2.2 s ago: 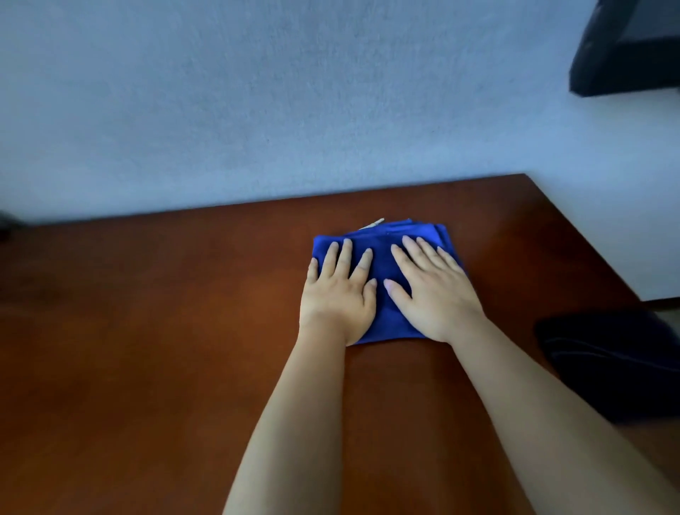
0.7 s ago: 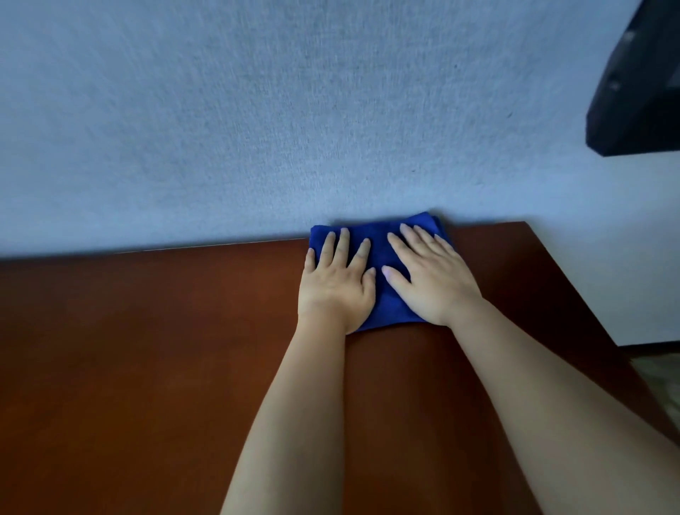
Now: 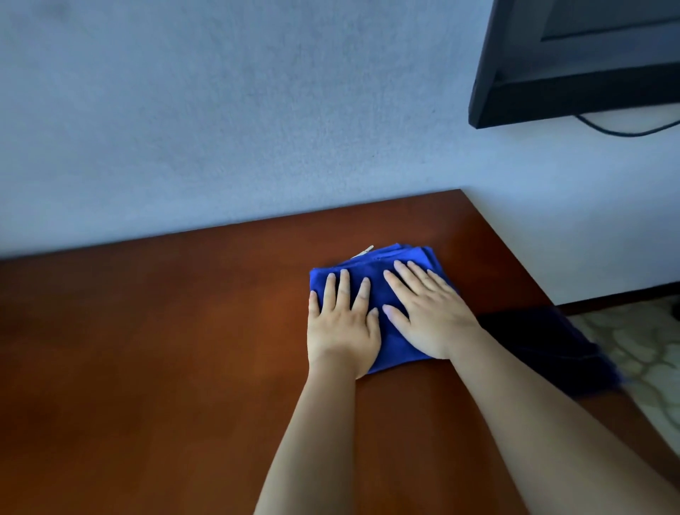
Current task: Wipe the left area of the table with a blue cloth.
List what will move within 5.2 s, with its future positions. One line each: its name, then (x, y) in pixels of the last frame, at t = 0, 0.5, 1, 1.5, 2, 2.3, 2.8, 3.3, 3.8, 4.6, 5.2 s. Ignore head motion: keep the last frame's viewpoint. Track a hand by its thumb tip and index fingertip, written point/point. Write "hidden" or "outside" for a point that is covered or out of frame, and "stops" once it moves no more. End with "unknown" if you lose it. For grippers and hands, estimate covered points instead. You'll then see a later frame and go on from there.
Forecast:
folded blue cloth: (380, 305) (373, 246) (368, 232) (379, 298) (382, 268) (387, 227) (400, 241) (422, 258) (423, 215) (452, 266) (431, 212)
left hand: (373, 303)/(363, 271) (366, 241)/(361, 218) (361, 227)/(355, 206) (371, 294)/(363, 263) (374, 260)/(369, 232) (380, 220)/(376, 198) (394, 237)/(388, 214) (416, 252)/(410, 226) (419, 207)/(413, 187) (450, 260)/(442, 232) (428, 205)/(421, 185)
right hand: (384, 300)/(386, 262) (378, 240)/(380, 211) (372, 225)/(375, 199) (380, 291)/(386, 255) (384, 261)/(388, 228) (391, 219)/(393, 195) (405, 235)/(408, 208) (425, 252)/(429, 221) (428, 207)/(429, 183) (458, 258)/(459, 226) (435, 203)/(436, 180)

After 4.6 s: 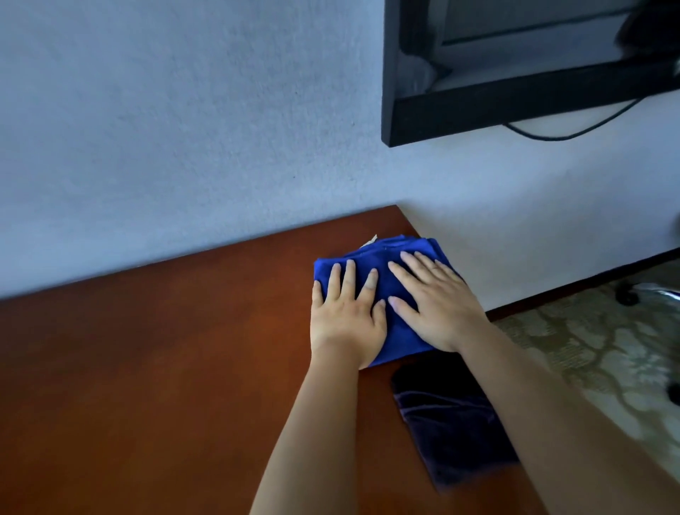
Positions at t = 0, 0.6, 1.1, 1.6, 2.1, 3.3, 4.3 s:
folded blue cloth: (386, 299) (365, 234) (338, 274) (307, 329) (293, 261) outside outside
left hand: (381, 294)/(372, 261) (359, 227)/(352, 205) (331, 271)/(324, 243) (301, 326)/(295, 287) (284, 253)/(281, 228) outside/(223, 494) outside
right hand: (390, 291)/(391, 251) (367, 224)/(368, 197) (340, 267)/(344, 234) (308, 321)/(313, 277) (293, 252)/(298, 222) outside/(263, 471) outside

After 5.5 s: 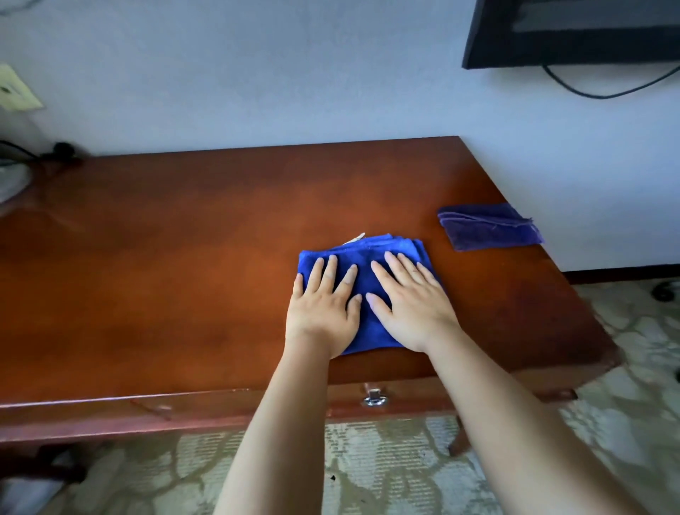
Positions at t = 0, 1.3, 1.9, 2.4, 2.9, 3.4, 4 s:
folded blue cloth: (364, 293) (397, 288) (421, 278) (434, 298) (466, 313) (484, 302) (508, 295)
left hand: (356, 289)/(351, 258) (388, 282)/(381, 251) (412, 270)/(410, 238) (426, 292)/(422, 259) (456, 305)/(451, 269) (479, 295)/(471, 262) (503, 287)/(492, 255)
right hand: (369, 288)/(375, 253) (411, 286)/(403, 251) (435, 275)/(429, 242) (442, 296)/(444, 259) (488, 315)/(473, 269) (492, 299)/(498, 260) (530, 292)/(515, 255)

